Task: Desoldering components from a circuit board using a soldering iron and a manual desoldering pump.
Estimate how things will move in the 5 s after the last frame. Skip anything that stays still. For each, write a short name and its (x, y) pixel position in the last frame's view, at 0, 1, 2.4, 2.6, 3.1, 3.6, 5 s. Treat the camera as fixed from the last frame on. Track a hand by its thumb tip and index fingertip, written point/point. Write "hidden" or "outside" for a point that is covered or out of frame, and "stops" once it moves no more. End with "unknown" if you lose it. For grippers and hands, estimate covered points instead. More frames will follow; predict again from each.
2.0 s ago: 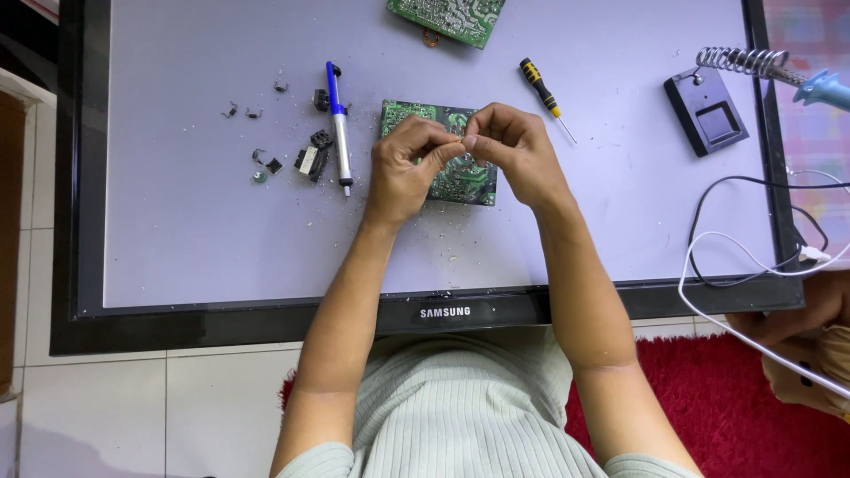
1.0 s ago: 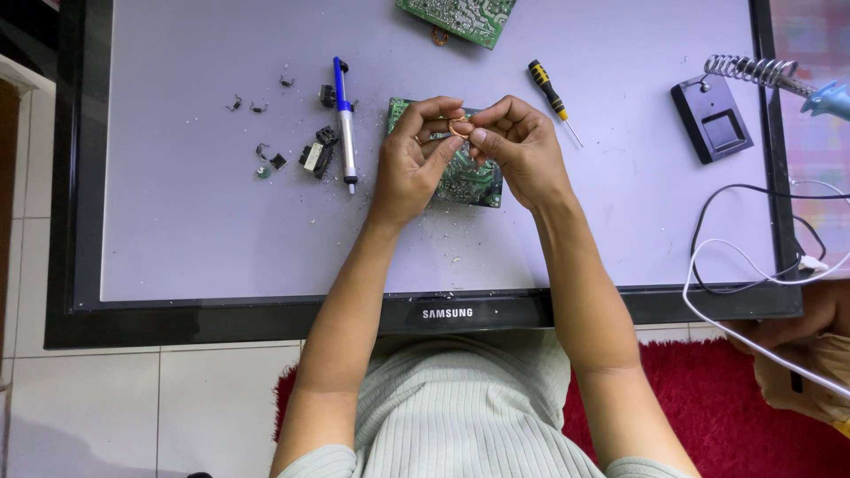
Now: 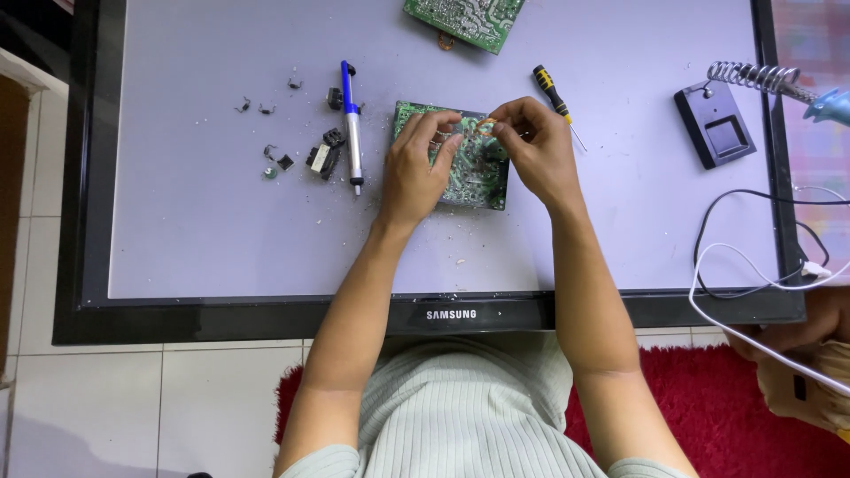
small copper wire coil: (486, 126) (408, 86) (458, 62) stops
blue and silver desoldering pump: (352, 126) (352, 126) (352, 126) (352, 126) (352, 126) (354, 118) (363, 92)
light blue soldering iron: (826, 106) (826, 106) (826, 106) (826, 106) (826, 106) (826, 106) outside
left hand: (458, 132)/(458, 115) (399, 113)/(400, 86) (422, 121)/(419, 118) (427, 114)/(425, 108) (423, 125)/(425, 115) (359, 119)/(346, 90) (375, 95)/(357, 68)
right hand: (494, 126)/(491, 119) (495, 119)/(486, 115) (509, 140)/(507, 130) (512, 134)/(511, 124) (522, 139)/(520, 123) (557, 105)/(555, 96) outside

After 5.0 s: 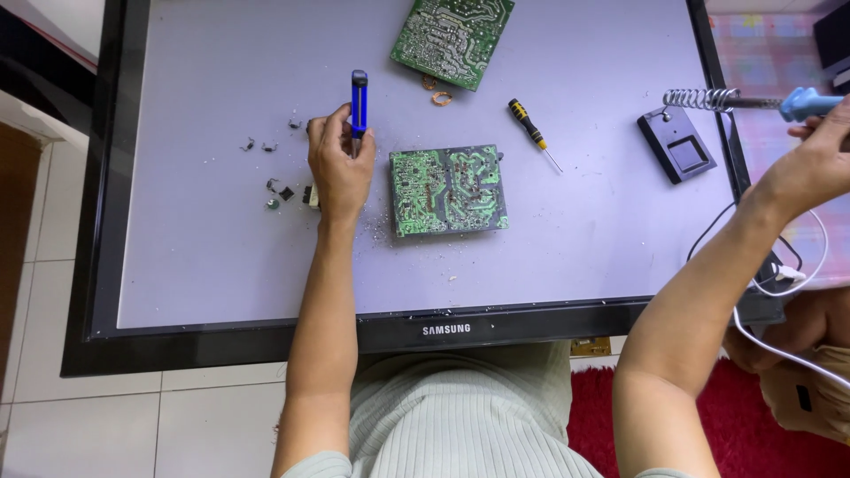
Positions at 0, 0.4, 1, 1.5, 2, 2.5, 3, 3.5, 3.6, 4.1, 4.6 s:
blue and silver desoldering pump: (359, 126) (340, 140) (361, 157) (383, 149) (369, 145) (361, 146) (359, 143) (348, 137) (349, 135) (387, 143) (402, 146)
light blue soldering iron: (801, 105) (841, 121) (538, 140) (536, 146) (514, 155) (509, 158) (527, 158) stops
left hand: (369, 131)/(352, 107) (337, 122)/(349, 115) (327, 130)/(372, 161) (388, 132)/(407, 148) (364, 128)/(384, 138) (353, 131)/(374, 136) (356, 130)/(371, 128) (355, 127)/(359, 119) (362, 127)/(358, 114) (404, 134)/(390, 117) (419, 139)/(409, 123)
right hand: outside/(808, 104) outside/(836, 143) (574, 114)/(570, 113) (572, 118)/(566, 122) (539, 124)/(541, 135) (534, 129)/(533, 136) (551, 121)/(552, 123) (555, 123)/(560, 121) (558, 123)/(562, 121) (551, 129)/(560, 119) (547, 137)/(559, 121)

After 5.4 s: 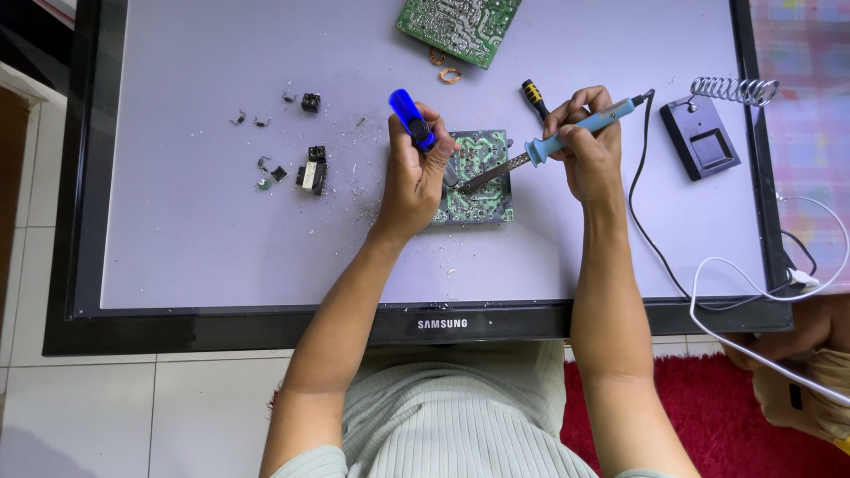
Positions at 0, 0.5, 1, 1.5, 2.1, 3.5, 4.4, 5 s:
blue and silver desoldering pump: (425, 139) (434, 142) (448, 147) (413, 157) (446, 138) (442, 143) (425, 149) (419, 154)
light blue soldering iron: (542, 149) (555, 141) (560, 143) (544, 152) (535, 174) (547, 154) (533, 149) (533, 150)
left hand: (446, 136)/(437, 121) (456, 142)/(446, 129) (468, 150)/(465, 140) (392, 139)/(427, 176) (449, 132)/(469, 148) (467, 144)/(460, 125) (409, 139)/(440, 153) (412, 139)/(436, 170)
right hand: (565, 133)/(575, 108) (584, 112)/(596, 103) (588, 112)/(602, 100) (567, 128)/(580, 111) (553, 171)/(566, 150) (573, 112)/(588, 108) (552, 117)/(574, 108) (555, 118)/(579, 109)

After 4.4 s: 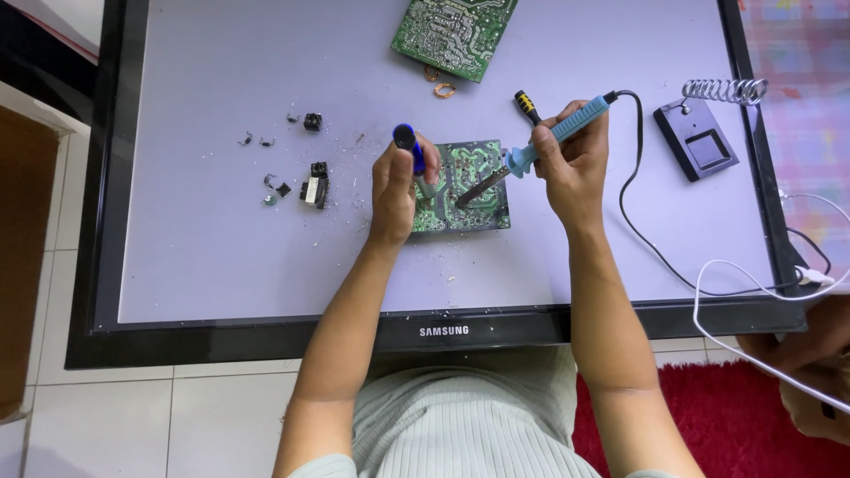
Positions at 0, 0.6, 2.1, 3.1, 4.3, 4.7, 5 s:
blue and silver desoldering pump: (417, 162) (412, 167) (417, 150) (441, 161) (411, 163) (426, 158) (410, 163)
light blue soldering iron: (523, 158) (524, 159) (520, 170) (532, 164) (509, 183) (508, 185) (526, 165)
left hand: (400, 154)/(433, 166) (403, 153)/(430, 182) (440, 149)/(431, 132) (459, 161)/(457, 153) (394, 148)/(428, 177) (426, 148)/(449, 163) (392, 150)/(426, 174)
right hand: (539, 127)/(560, 117) (543, 127)/(565, 117) (526, 148)/(558, 136) (547, 131)/(572, 125) (515, 161)/(536, 159) (513, 168)/(530, 167) (539, 133)/(558, 132)

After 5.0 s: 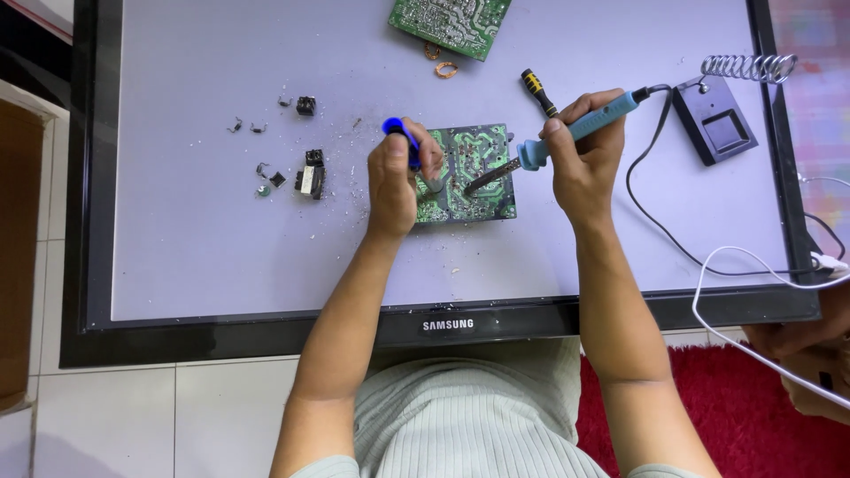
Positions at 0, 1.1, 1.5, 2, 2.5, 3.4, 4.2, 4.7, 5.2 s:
blue and silver desoldering pump: (413, 153) (401, 143) (401, 138) (416, 142) (428, 147) (418, 127) (425, 122) (422, 115) (399, 111)
light blue soldering iron: (537, 153) (541, 148) (540, 150) (540, 149) (550, 138) (526, 110) (535, 114) (528, 120) (524, 123)
left hand: (394, 139)/(430, 164) (407, 133)/(422, 137) (428, 136)/(414, 116) (441, 138)/(430, 121) (454, 144)/(444, 126) (431, 120)/(442, 119) (427, 107)/(446, 128) (424, 102)/(442, 108) (398, 93)/(419, 99)
right hand: (551, 119)/(572, 117) (559, 130)/(579, 115) (560, 135)/(578, 119) (551, 135)/(573, 116) (569, 95)/(589, 90) (540, 93)/(561, 77) (558, 78)/(573, 76) (546, 86)/(564, 82) (543, 92)/(559, 86)

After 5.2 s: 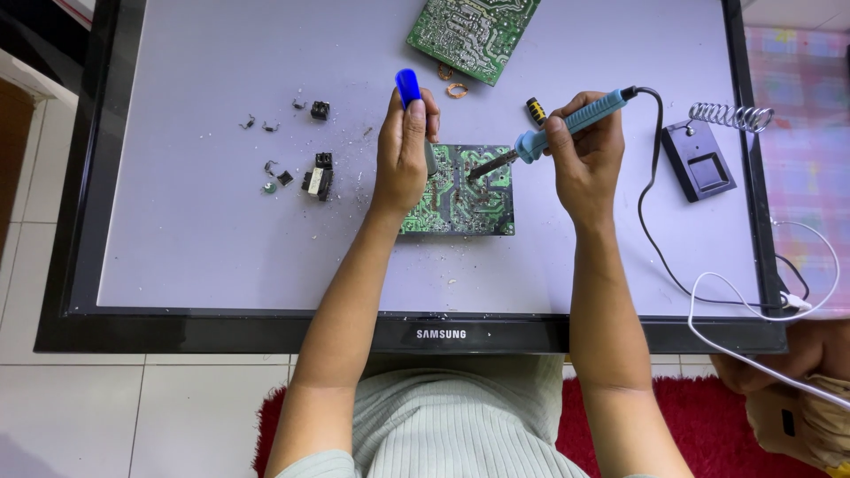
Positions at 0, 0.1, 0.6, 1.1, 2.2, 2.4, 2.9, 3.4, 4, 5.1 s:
blue and silver desoldering pump: (417, 122) (417, 122) (418, 122) (418, 121) (420, 118) (426, 121) (432, 123) (443, 130) (458, 135) (433, 144)
light blue soldering iron: (533, 145) (531, 146) (531, 148) (518, 151) (512, 155) (512, 155) (518, 153) (526, 146) (536, 144) (530, 148)
left hand: (419, 105)/(437, 113) (417, 104)/(437, 112) (418, 104)/(436, 111) (418, 103)/(438, 111) (442, 109)/(428, 92) (446, 111)/(433, 94) (453, 114)/(444, 104) (464, 122)/(455, 110) (474, 127)/(473, 123) (423, 115)/(449, 158)
right hand: (552, 118)/(568, 114) (552, 120)/(566, 115) (552, 121)/(567, 116) (526, 129)/(550, 131) (511, 142)/(526, 138) (513, 141)/(526, 137) (523, 138)/(534, 135) (538, 118)/(552, 121) (555, 120)/(567, 116) (554, 122)/(568, 120)

